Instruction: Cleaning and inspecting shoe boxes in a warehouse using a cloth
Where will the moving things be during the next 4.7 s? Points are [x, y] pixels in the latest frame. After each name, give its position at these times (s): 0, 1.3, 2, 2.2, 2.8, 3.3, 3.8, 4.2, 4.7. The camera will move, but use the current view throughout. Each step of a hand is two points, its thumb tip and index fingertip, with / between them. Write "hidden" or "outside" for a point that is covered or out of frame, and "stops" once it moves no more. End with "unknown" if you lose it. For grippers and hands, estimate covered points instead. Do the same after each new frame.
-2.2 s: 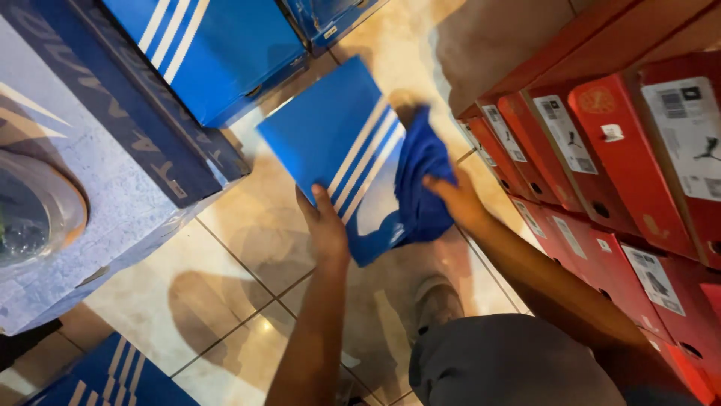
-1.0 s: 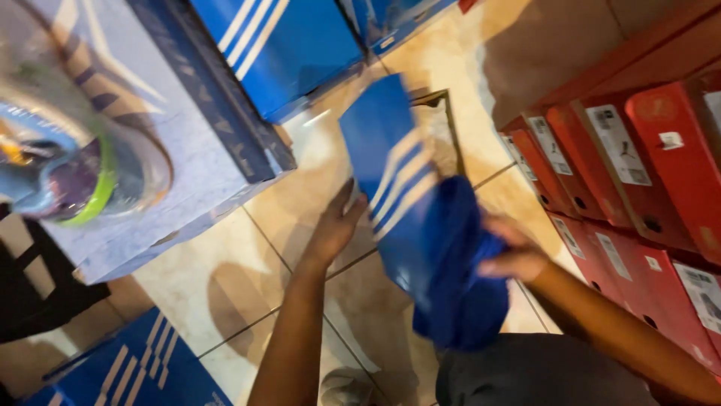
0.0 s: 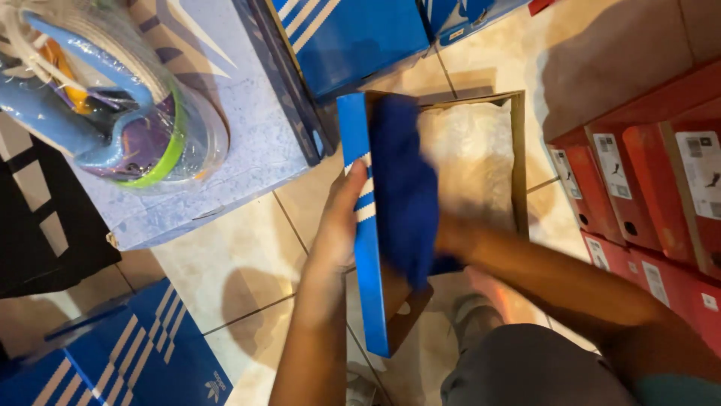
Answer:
dark blue cloth: [406, 192] [520, 275] [531, 290] [558, 290] [527, 309] [579, 318] [536, 287] [522, 297] [470, 173]
blue Adidas shoe box: [434, 192] [474, 201] [481, 183] [495, 176] [486, 170] [454, 212] [437, 173] [439, 149] [392, 28]
left hand: [365, 157]/[376, 157] [432, 144]/[418, 130] [456, 195]/[430, 174] [450, 187]/[428, 175] [446, 189]/[417, 157] [385, 301]/[376, 227] [369, 277]/[353, 215] [375, 237]/[358, 181] [380, 209]/[326, 161]
right hand: [406, 226]/[399, 211] [554, 273]/[543, 276] [526, 246]/[513, 231] [561, 227]/[551, 228] [556, 249]/[524, 254] [566, 269]/[528, 244] [583, 255]/[541, 222] [560, 242]/[509, 210] [514, 117]/[479, 107]

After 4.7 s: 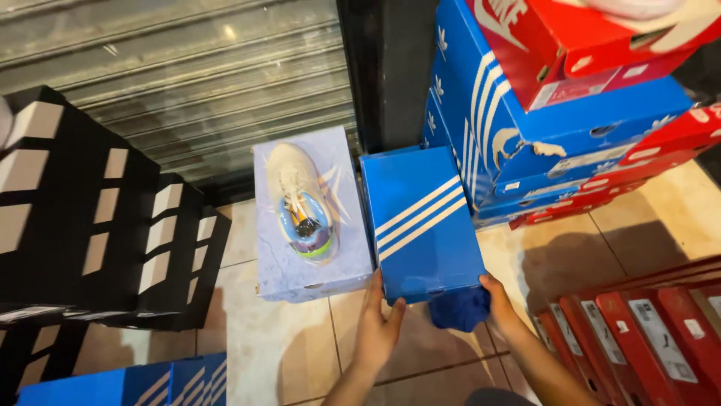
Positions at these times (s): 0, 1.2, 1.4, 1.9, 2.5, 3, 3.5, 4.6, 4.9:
dark blue cloth: [460, 309] [458, 273] [463, 305] [446, 277] [267, 392] [149, 370] [311, 373] outside outside
blue Adidas shoe box: [421, 223] [396, 162] [399, 170] [311, 305] stops
blue Adidas shoe box: [107, 388] [107, 388] [107, 388] [107, 388] [107, 388] outside outside outside [289, 402]
left hand: [401, 300]/[379, 272] [424, 263]/[425, 225] [428, 255]/[428, 230] [427, 270]/[422, 251] outside outside outside outside outside
right hand: [483, 278]/[466, 271] [449, 252]/[455, 253] [458, 285]/[466, 286] [426, 251]/[431, 267] [300, 341]/[279, 325] [108, 366]/[128, 339] [307, 362]/[302, 348] outside outside

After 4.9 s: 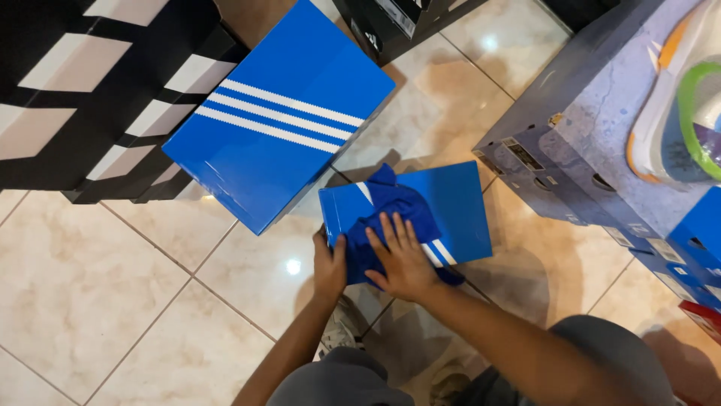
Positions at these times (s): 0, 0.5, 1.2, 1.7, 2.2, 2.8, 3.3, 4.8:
dark blue cloth: [389, 220] [428, 229] [424, 211] [445, 202] [364, 217] [385, 207] [396, 209] [461, 260]
blue Adidas shoe box: [406, 221] [406, 226] [402, 227] [393, 233] [404, 227] [403, 225] [406, 227] [397, 228]
left hand: [343, 233]/[324, 220] [347, 219]/[318, 202] [340, 218]/[315, 203] [342, 220]/[316, 204] [341, 217]/[315, 202] [326, 222]/[315, 202] [286, 231]/[302, 210] [343, 218]/[315, 201]
right hand: [367, 272]/[366, 230] [395, 183]/[401, 171] [387, 172]/[399, 175] [426, 208]/[434, 189] [327, 178]/[341, 179] [365, 230]/[359, 194] [365, 218]/[358, 181] [463, 223]/[474, 209]

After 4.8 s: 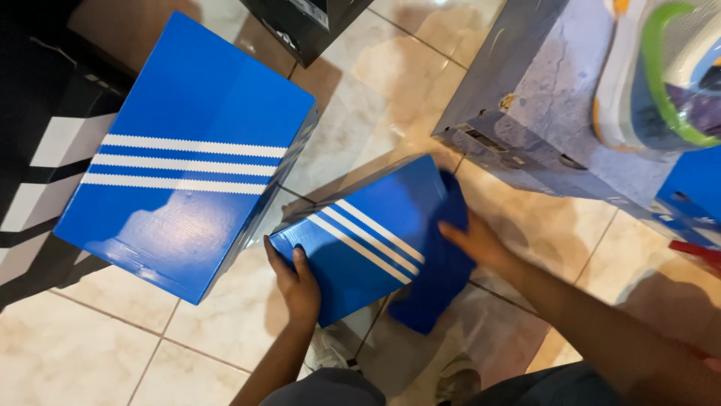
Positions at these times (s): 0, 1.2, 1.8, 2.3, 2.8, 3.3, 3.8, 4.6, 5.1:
dark blue cloth: [437, 259] [338, 342] [363, 218] [355, 245] [333, 241] [327, 187] [413, 144] [418, 149] [396, 230]
blue Adidas shoe box: [363, 239] [374, 227] [374, 227] [386, 228] [382, 228] [386, 223] [382, 236] [376, 239] [376, 226]
left hand: [297, 249]/[262, 236] [297, 258]/[268, 246] [371, 287]/[359, 250] [351, 275]/[341, 249] [323, 281]/[315, 267] [297, 211]/[278, 202] [419, 158]/[397, 166] [410, 175]/[402, 161] [348, 249]/[349, 222]
right hand: [432, 221]/[442, 200] [340, 309]/[348, 301] [389, 249]/[358, 221] [403, 207]/[415, 164] [384, 223]/[406, 165] [387, 220]/[410, 163] [390, 225]/[428, 169] [393, 226]/[438, 170] [412, 247]/[423, 199]

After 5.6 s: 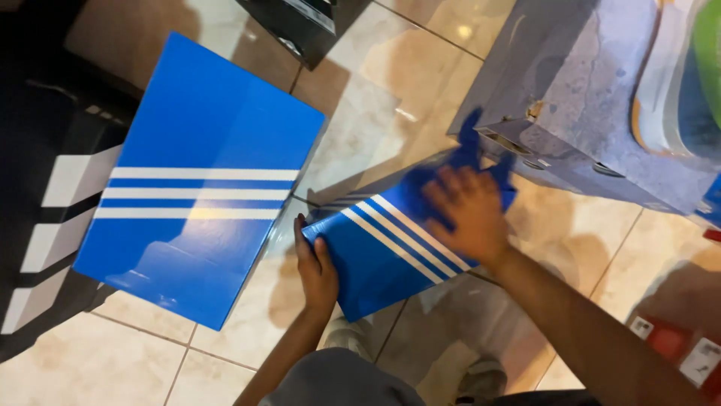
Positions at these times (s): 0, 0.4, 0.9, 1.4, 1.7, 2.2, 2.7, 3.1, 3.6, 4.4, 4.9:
dark blue cloth: [456, 186] [496, 205] [580, 267] [428, 193] [400, 201] [402, 146] [395, 117] [391, 144] [420, 126] [556, 332] [514, 313]
blue Adidas shoe box: [400, 237] [407, 242] [436, 257] [417, 223] [407, 224] [389, 218] [389, 214] [385, 201] [390, 195] [453, 233] [444, 236]
left hand: [318, 240]/[295, 220] [321, 238]/[303, 214] [323, 264]/[301, 223] [256, 249]/[268, 195] [259, 288]/[275, 239] [256, 282]/[269, 253] [269, 279]/[266, 247] [262, 286]/[271, 259] [272, 283]/[278, 257] [401, 252]/[377, 218] [401, 256]/[373, 238]
right hand: [419, 231]/[426, 203] [484, 195]/[489, 193] [552, 221]/[531, 233] [367, 206]/[405, 182] [355, 228]/[367, 194] [355, 202]/[371, 147] [363, 166]/[364, 128] [369, 219]/[362, 177] [400, 146]/[403, 116] [521, 300]/[513, 277] [484, 262]/[474, 275]

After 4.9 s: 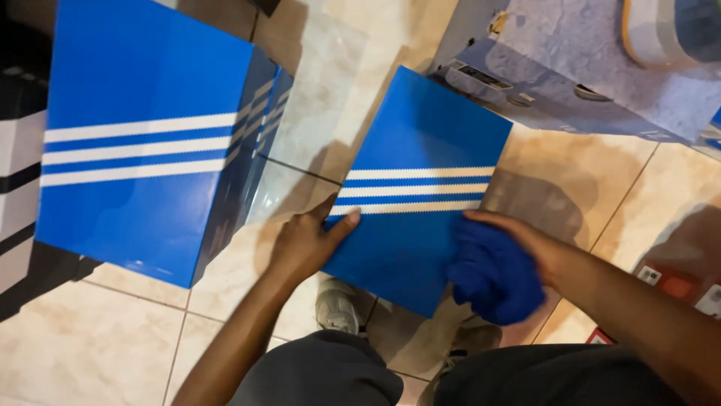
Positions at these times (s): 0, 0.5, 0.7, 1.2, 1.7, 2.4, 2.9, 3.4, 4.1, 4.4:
dark blue cloth: [493, 271] [494, 315] outside outside outside outside outside outside outside outside
blue Adidas shoe box: [417, 192] [358, 221] [310, 273] outside hidden outside outside outside outside outside
left hand: [364, 215]/[342, 198] [292, 249]/[275, 248] [190, 326]/[203, 247] outside/[402, 324] unknown
right hand: [459, 217]/[454, 233] [447, 261]/[437, 264] [491, 390]/[433, 295] outside unknown

